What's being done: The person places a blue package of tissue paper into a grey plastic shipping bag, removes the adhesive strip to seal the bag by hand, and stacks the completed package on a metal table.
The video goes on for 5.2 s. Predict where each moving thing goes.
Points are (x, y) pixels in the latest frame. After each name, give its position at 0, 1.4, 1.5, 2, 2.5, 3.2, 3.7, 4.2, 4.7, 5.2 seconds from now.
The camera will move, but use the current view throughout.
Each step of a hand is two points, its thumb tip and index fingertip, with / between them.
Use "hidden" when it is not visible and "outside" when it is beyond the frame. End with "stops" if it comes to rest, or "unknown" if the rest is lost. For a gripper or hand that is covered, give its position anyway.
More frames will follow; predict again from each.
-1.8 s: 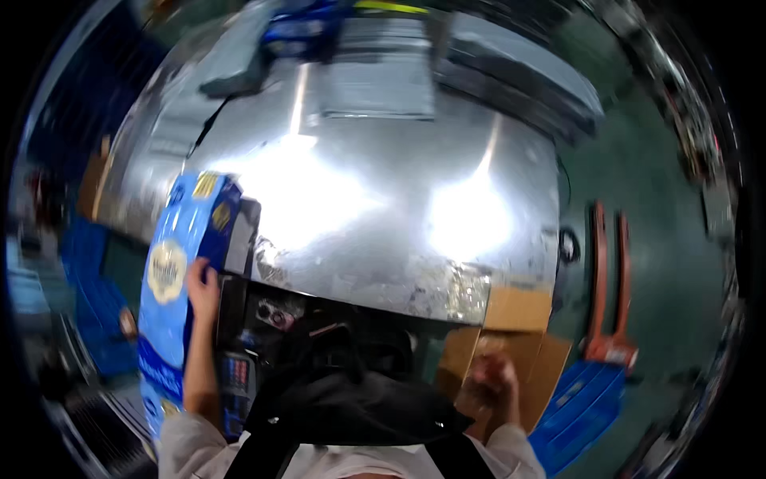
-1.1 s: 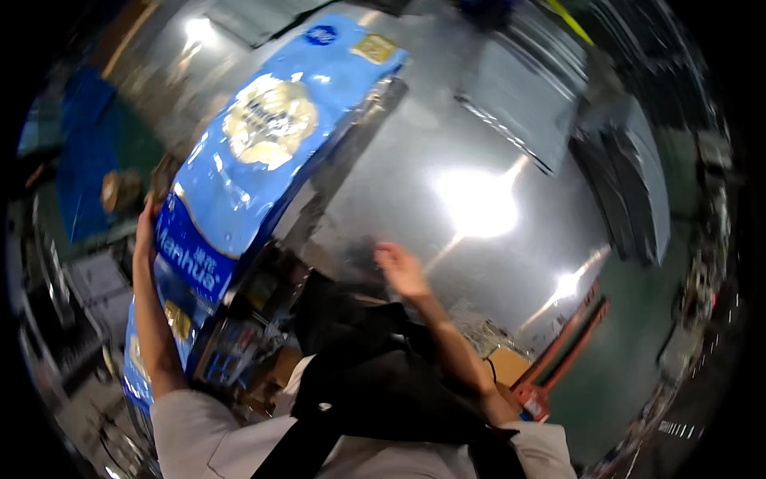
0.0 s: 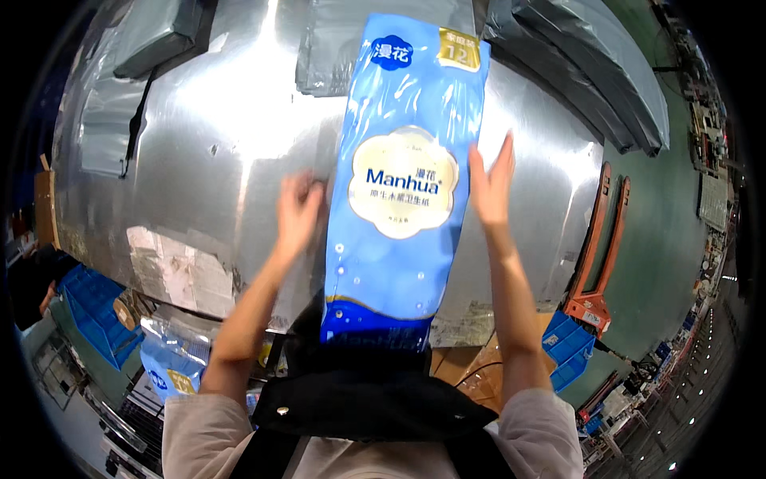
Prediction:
blue tissue paper package: (403, 192) (393, 186) (385, 199) hidden hidden hidden hidden hidden hidden hidden
grey plastic shipping bag: (341, 42) (408, 7) (408, 37) (379, 238) (379, 282) (379, 278) (381, 272) (385, 231) (400, 161) (489, 217)
clear adhesive backing strip: hidden hidden hidden hidden (352, 326) (369, 333) hidden hidden hidden hidden
left hand: (319, 191)/(313, 178) (341, 61)/(337, 61) (324, 96)/(322, 95) (351, 342)/(353, 324) (314, 325)/(316, 330) (317, 311)/(311, 311) (293, 301)/(287, 286) (291, 296)/(300, 290) (336, 201)/(348, 195) (365, 191)/(350, 176)
right hand: (472, 151)/(509, 139) (471, 81)/(471, 82) (464, 121)/(464, 122) (388, 337)/(387, 329) (391, 329)/(402, 327) (380, 347)/(379, 343) (471, 330)/(472, 318) (466, 294)/(464, 290) (466, 209)/(454, 196) (590, 292)/(578, 278)

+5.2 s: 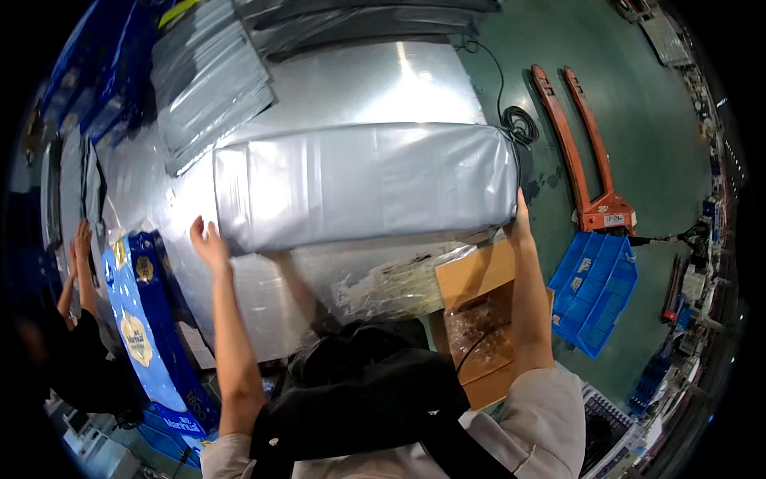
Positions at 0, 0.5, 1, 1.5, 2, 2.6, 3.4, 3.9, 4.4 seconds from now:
grey plastic shipping bag: (369, 186) (452, 44) outside outside outside outside outside outside hidden
white woven sack: hidden (493, 205) (493, 205) (490, 191) (479, 195) (489, 191) hidden hidden hidden
bundle of grey shipping bags: hidden hidden hidden hidden hidden (480, 191) (558, 339) (283, 388) (291, 356)
left hand: (207, 223)/(199, 219) (185, 125)/(194, 119) outside/(219, 5) (493, 151)/(498, 135) (505, 146)/(497, 132) (502, 149)/(502, 133) (504, 334)/(511, 250) (232, 345)/(255, 324) (223, 336)/(247, 321)
right hand: (524, 191)/(503, 185) (582, 94)/(569, 83) (505, 11)/(503, 12) (493, 199)/(489, 201) (470, 182)/(470, 187) (489, 193)/(494, 194) (697, 300)/(706, 281) (349, 448)/(366, 449) (415, 378)/(419, 353)

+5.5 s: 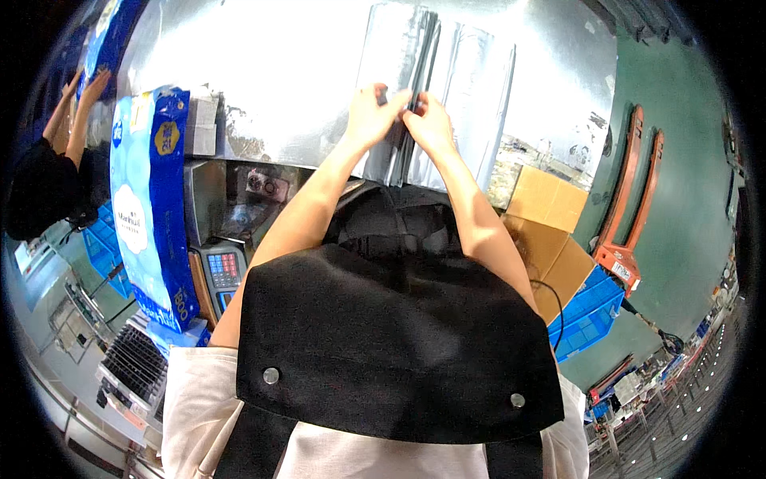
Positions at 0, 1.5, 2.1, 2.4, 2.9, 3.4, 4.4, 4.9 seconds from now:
bundle of grey shipping bags: (431, 102) (416, 102) (417, 101) (416, 101) (409, 101) (405, 104) (408, 99) (401, 113)
left hand: (404, 97)/(380, 86) (382, 100)/(375, 89) (379, 106)/(368, 86) (380, 105)/(368, 88) (363, 105)/(363, 101) (357, 108)/(355, 112) (364, 101)/(337, 84) (246, 103)/(243, 100)
right hand: (401, 113)/(416, 101) (382, 101)/(390, 99) (394, 100)/(392, 100) (395, 99)/(392, 101) (386, 106)/(390, 94) (375, 97)/(389, 106) (381, 108)/(411, 99) (547, 166)/(558, 164)

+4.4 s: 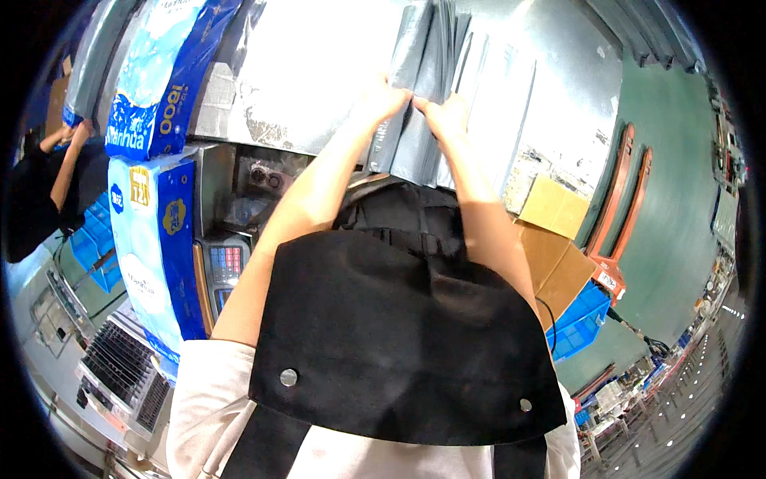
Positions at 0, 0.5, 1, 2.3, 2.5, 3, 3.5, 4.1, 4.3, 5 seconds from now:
bundle of grey shipping bags: (443, 98) (432, 112) (380, 34) outside stops
blue tissue paper package: (168, 48) (168, 48) (168, 48) (168, 48) (209, 12) outside outside outside outside outside
left hand: (409, 94)/(377, 75) (273, 83)/(268, 80) (168, 67)/(164, 53) outside (139, 62)/(139, 66) outside outside outside outside outside
right hand: (423, 103)/(448, 98) (562, 173)/(569, 172) (562, 105)/(569, 103) outside (328, 14)/outside outside outside outside outside outside

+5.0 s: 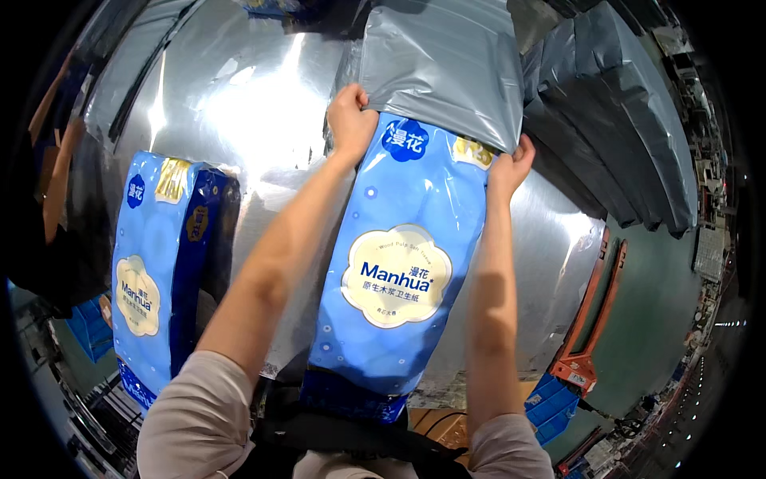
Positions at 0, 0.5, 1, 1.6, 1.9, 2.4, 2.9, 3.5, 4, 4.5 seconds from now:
grey plastic shipping bag: (440, 72) (425, 122) (398, 282) (379, 339) (381, 337) (379, 343) (379, 337) (381, 337) (390, 267) (392, 286)
clear adhesive backing strip: hidden hidden hidden hidden (340, 385) (342, 387) (460, 439) hidden hidden hidden
left hand: (360, 110)/(361, 103) (325, 225)/(326, 219) (361, 402)/(357, 394) (311, 376)/(304, 375) (305, 378)/(304, 378) (306, 374)/(306, 369) (293, 386)/(294, 386) (298, 374)/(307, 370) (321, 271)/(329, 263) (274, 344)/(283, 330)
right hand: (505, 143)/(511, 132) (455, 255)/(455, 251) (381, 396)/(382, 386) (369, 392)/(378, 388) (363, 384)/(370, 373) (353, 396)/(354, 393) (466, 430)/(470, 424) (444, 392)/(437, 383) (446, 293)/(445, 284) (450, 399)/(463, 379)

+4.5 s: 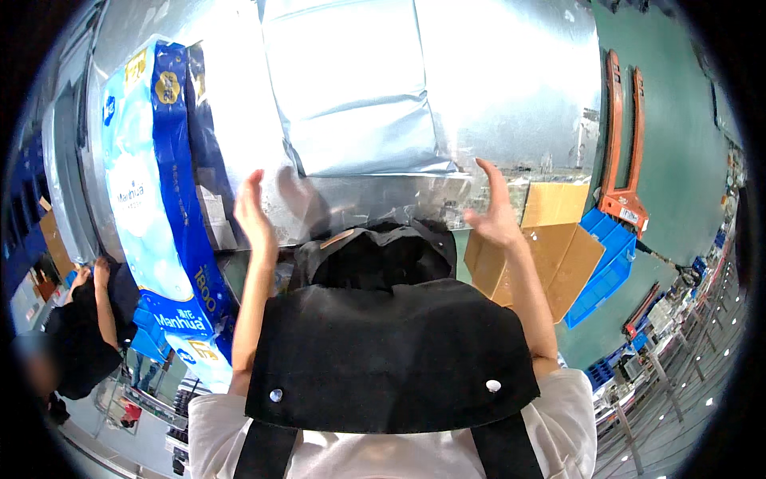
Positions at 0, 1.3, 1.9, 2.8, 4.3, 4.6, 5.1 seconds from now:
grey plastic shipping bag: (353, 78) (533, 101) hidden hidden hidden hidden hidden
blue tissue paper package: (153, 192) (153, 192) (153, 192) (249, 139) (410, 49) (403, 43) (410, 55)
left hand: (246, 181)/(257, 169) (411, 53)/(415, 60) unknown
right hand: (474, 196)/(478, 163) (642, 150)/(628, 137) unknown

